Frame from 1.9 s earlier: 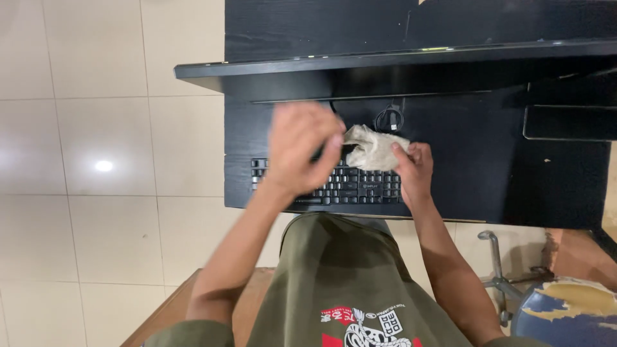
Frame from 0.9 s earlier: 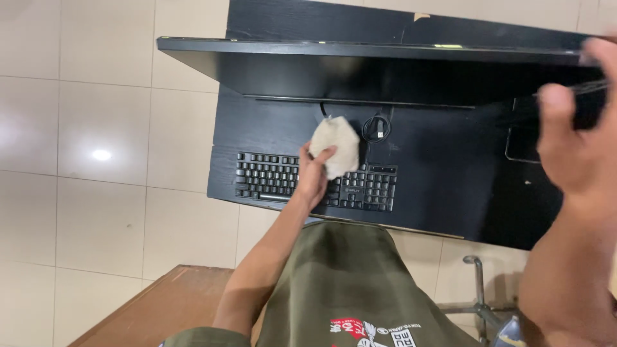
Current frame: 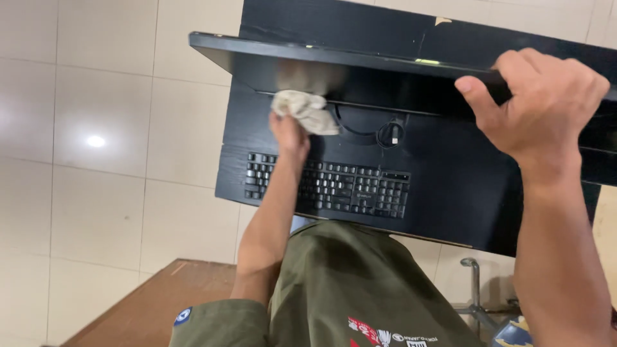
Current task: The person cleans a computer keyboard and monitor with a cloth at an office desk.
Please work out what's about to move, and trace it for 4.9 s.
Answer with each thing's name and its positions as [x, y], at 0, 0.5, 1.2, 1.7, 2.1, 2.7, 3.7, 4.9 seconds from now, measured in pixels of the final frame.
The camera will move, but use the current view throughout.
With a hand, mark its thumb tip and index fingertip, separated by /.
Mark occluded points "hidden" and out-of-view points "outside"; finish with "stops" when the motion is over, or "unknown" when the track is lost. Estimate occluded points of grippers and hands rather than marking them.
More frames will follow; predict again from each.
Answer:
white cloth: [305, 111] [326, 115] [355, 123] [358, 125] [425, 139] [484, 130] [371, 124] [272, 101]
black monitor: [386, 75] [383, 77] [404, 81] [425, 87] [454, 88] [509, 75] [491, 69] [424, 98]
left hand: [291, 111]/[286, 101] [314, 109]/[307, 101] [347, 118]/[344, 107] [345, 113]/[350, 105] [417, 126]/[416, 111] [481, 118]/[480, 104] [359, 113]/[361, 103] [260, 100]/[254, 64]
right hand: [472, 98]/[514, 99] [457, 89]/[509, 98] [459, 85]/[506, 87] [469, 84]/[518, 80] [515, 91]/[538, 76] outside outside/[612, 75] [606, 106]/[593, 95]

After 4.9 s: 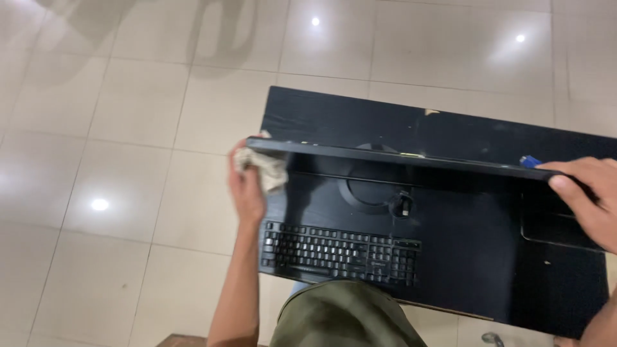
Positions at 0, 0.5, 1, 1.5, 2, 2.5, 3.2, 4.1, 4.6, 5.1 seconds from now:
white cloth: [262, 168] [251, 166] [285, 152] [452, 164] [495, 250] [483, 250] [427, 202] [397, 198] [412, 196] [420, 218]
black monitor: [395, 166] [334, 170] [373, 176] [433, 155] [409, 150] [409, 150] [409, 150] [409, 150] [409, 150] [401, 147]
coiled black USB cable: [401, 203] [401, 203] [401, 203] [401, 203] [401, 203] [417, 201] [397, 238] stops
left hand: [252, 167]/[248, 139] [236, 167]/[234, 131] [311, 179]/[307, 141] [331, 132]/[336, 110] [382, 205]/[391, 198] [425, 224]/[426, 211] [389, 277]/[396, 265] [368, 241]/[369, 235] [365, 224]/[366, 219] [343, 172]/[365, 154]
right hand: [546, 178]/[535, 168] [335, 169]/[335, 139] [306, 179]/[300, 148] [457, 180]/[496, 145] [492, 260]/[517, 248] [469, 264]/[484, 242] [420, 222]/[419, 198] [409, 222]/[395, 199] [406, 217]/[405, 191] [415, 232]/[421, 213]

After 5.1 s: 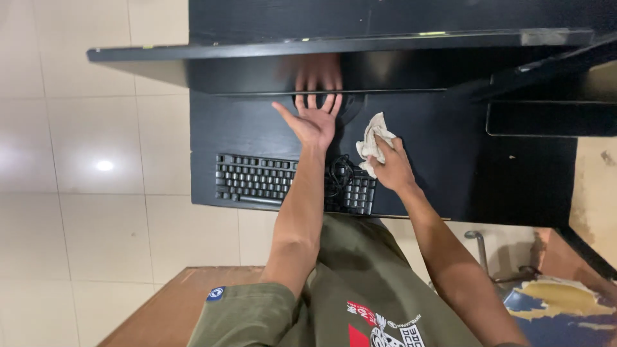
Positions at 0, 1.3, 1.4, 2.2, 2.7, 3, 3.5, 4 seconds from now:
white cloth: [374, 141] [371, 138] [371, 137] [366, 123] [375, 132] [365, 134] [385, 181] [369, 151]
black monitor: [333, 62] [333, 77] [333, 76] [336, 90] [338, 94] [338, 87] [324, 73] [324, 73]
black keyboard: [295, 184] [295, 184] [295, 184] [295, 184] [295, 184] [295, 184] [295, 184] [287, 167]
left hand: [272, 104]/[301, 79] [273, 101]/[304, 76] [273, 103]/[304, 77] [277, 107]/[306, 79] [277, 104]/[311, 84] [276, 105]/[308, 80] [243, 157]/[236, 152] [238, 173]/[210, 167]
right hand: [369, 157]/[375, 135] [365, 157]/[370, 133] [365, 157]/[371, 133] [359, 144]/[364, 118] [374, 154]/[371, 127] [367, 156]/[361, 130] [389, 181]/[391, 174] [366, 152]/[381, 140]

